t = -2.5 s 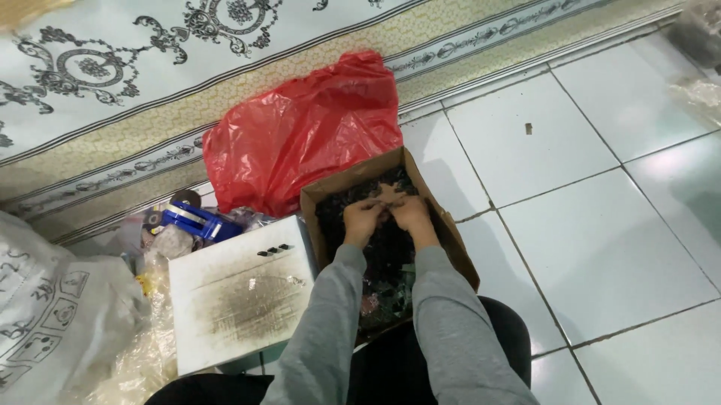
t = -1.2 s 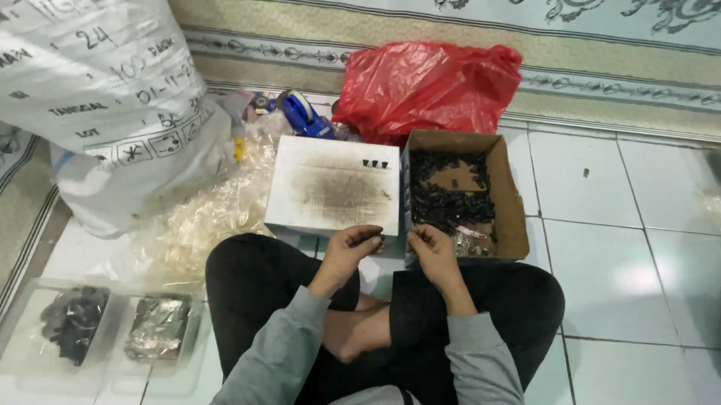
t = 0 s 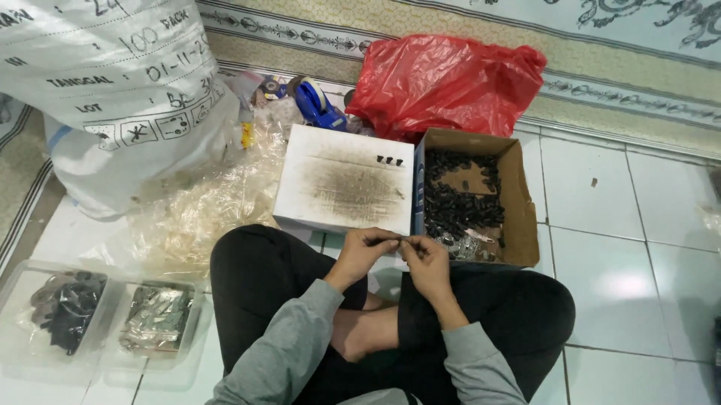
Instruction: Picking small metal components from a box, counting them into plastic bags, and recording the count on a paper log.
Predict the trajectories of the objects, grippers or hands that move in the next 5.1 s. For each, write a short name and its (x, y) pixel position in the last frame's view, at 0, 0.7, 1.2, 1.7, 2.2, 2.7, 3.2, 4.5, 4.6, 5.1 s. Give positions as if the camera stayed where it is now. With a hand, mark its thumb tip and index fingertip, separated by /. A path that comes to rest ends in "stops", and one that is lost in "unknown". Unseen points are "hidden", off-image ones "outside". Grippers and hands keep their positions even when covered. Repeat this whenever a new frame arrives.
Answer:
small black clip: (402, 239) (375, 158) stops
small black clip: hidden hidden hidden hidden hidden hidden hidden (422, 217) (405, 227) (399, 236)
left hand: (399, 243)/(400, 235) (368, 208)/(367, 192) (368, 203)/(369, 193) (370, 204)/(372, 195) (381, 209)/(382, 199) (475, 185)/(481, 180) (478, 183)/(485, 185) (422, 218)/(420, 211) (404, 230)/(403, 221) (395, 240)/(395, 230)
right hand: (403, 242)/(401, 241) (379, 158)/(380, 154) (374, 160)/(374, 156) (375, 160)/(375, 150) (485, 182)/(491, 180) (477, 198)/(477, 197) (489, 192)/(482, 193) (474, 207)/(474, 204) (439, 226)/(440, 218) (404, 239)/(405, 232)

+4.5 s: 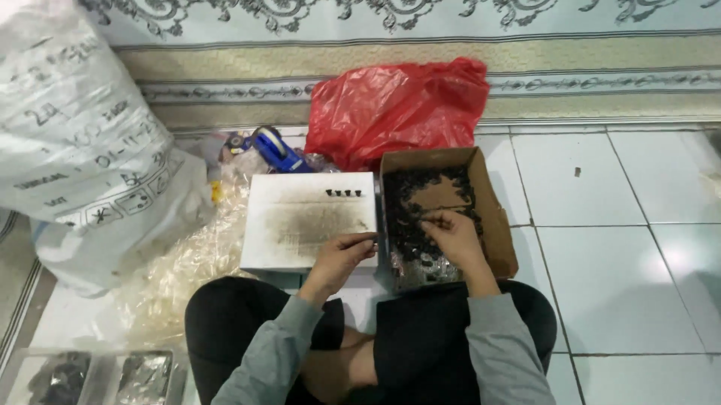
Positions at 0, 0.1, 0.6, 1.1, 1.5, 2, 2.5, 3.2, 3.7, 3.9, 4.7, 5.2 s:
small black clip: (373, 242) (356, 255) (354, 264) (351, 267) (355, 262) (332, 242) (315, 194) (319, 194) (327, 195) stops
left hand: (372, 243)/(373, 235) (354, 259)/(355, 249) (348, 270)/(349, 259) (349, 270)/(351, 261) (349, 268)/(351, 261) (325, 249)/(325, 235) (326, 255)/(331, 247) (328, 255)/(334, 248) (337, 256)/(341, 248) (346, 250)/(351, 243) (447, 188)/(450, 183) (431, 196)/(430, 198)
right hand: (424, 222)/(428, 219) (390, 248)/(392, 239) (358, 267)/(359, 260) (353, 271)/(351, 265) (355, 270)/(356, 260) (338, 243)/(339, 241) (317, 193)/(317, 191) (321, 194)/(320, 188) (420, 194)/(422, 190) (464, 238)/(470, 231) (459, 213)/(457, 219) (466, 211)/(461, 216)

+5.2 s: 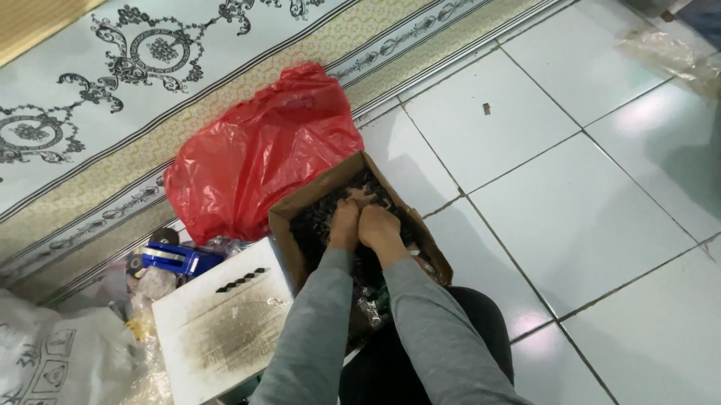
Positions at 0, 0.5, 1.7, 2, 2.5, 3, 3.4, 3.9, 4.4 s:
small black clip: hidden hidden (304, 290) (250, 372) (233, 389) (228, 396) (229, 401) (237, 388) (242, 386)
left hand: (350, 209)/(350, 211) (362, 220)/(361, 220) (308, 292)/(313, 287) (243, 381)/(247, 363) (226, 395)/(225, 378) (232, 396)/(230, 383) stops
right hand: (370, 225)/(369, 230) (375, 218)/(372, 224) (358, 244)/(362, 238) (305, 326)/(304, 314) (248, 381)/(245, 373) (225, 400)/(221, 398) outside (243, 391)/(237, 387) (250, 383)/(250, 378)

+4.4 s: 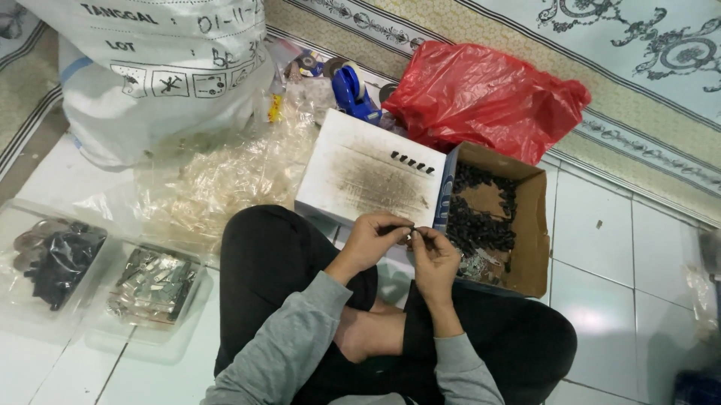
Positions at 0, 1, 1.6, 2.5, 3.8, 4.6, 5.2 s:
small black clip: (411, 231) (385, 150) stops
left hand: (411, 229)/(413, 222) (392, 213)/(395, 204) (397, 213)/(399, 205) (473, 205)/(473, 208) (491, 205)/(492, 202) (496, 203)/(495, 199) (406, 247)/(408, 234)
right hand: (415, 233)/(415, 230) (389, 153)/(389, 148) (442, 158)/(447, 147) (491, 226)/(490, 224) (492, 211)/(490, 213) (505, 213)/(500, 217) (434, 254)/(428, 255)

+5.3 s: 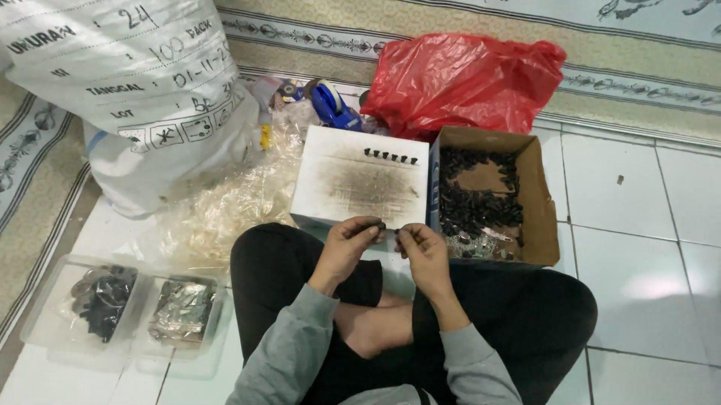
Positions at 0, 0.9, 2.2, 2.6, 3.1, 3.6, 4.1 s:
small black clip: (382, 227) (396, 230) (388, 232) (383, 217) (359, 150) stops
left hand: (379, 230)/(380, 219) (392, 234)/(395, 226) (383, 235)/(389, 228) (377, 219)/(382, 209) (343, 169)/(344, 149) (346, 169)/(344, 151) (350, 167)/(346, 151)
right hand: (403, 232)/(400, 233) (399, 231)/(398, 233) (390, 233)/(386, 236) (382, 223)/(384, 219) (365, 151)/(365, 148) stops

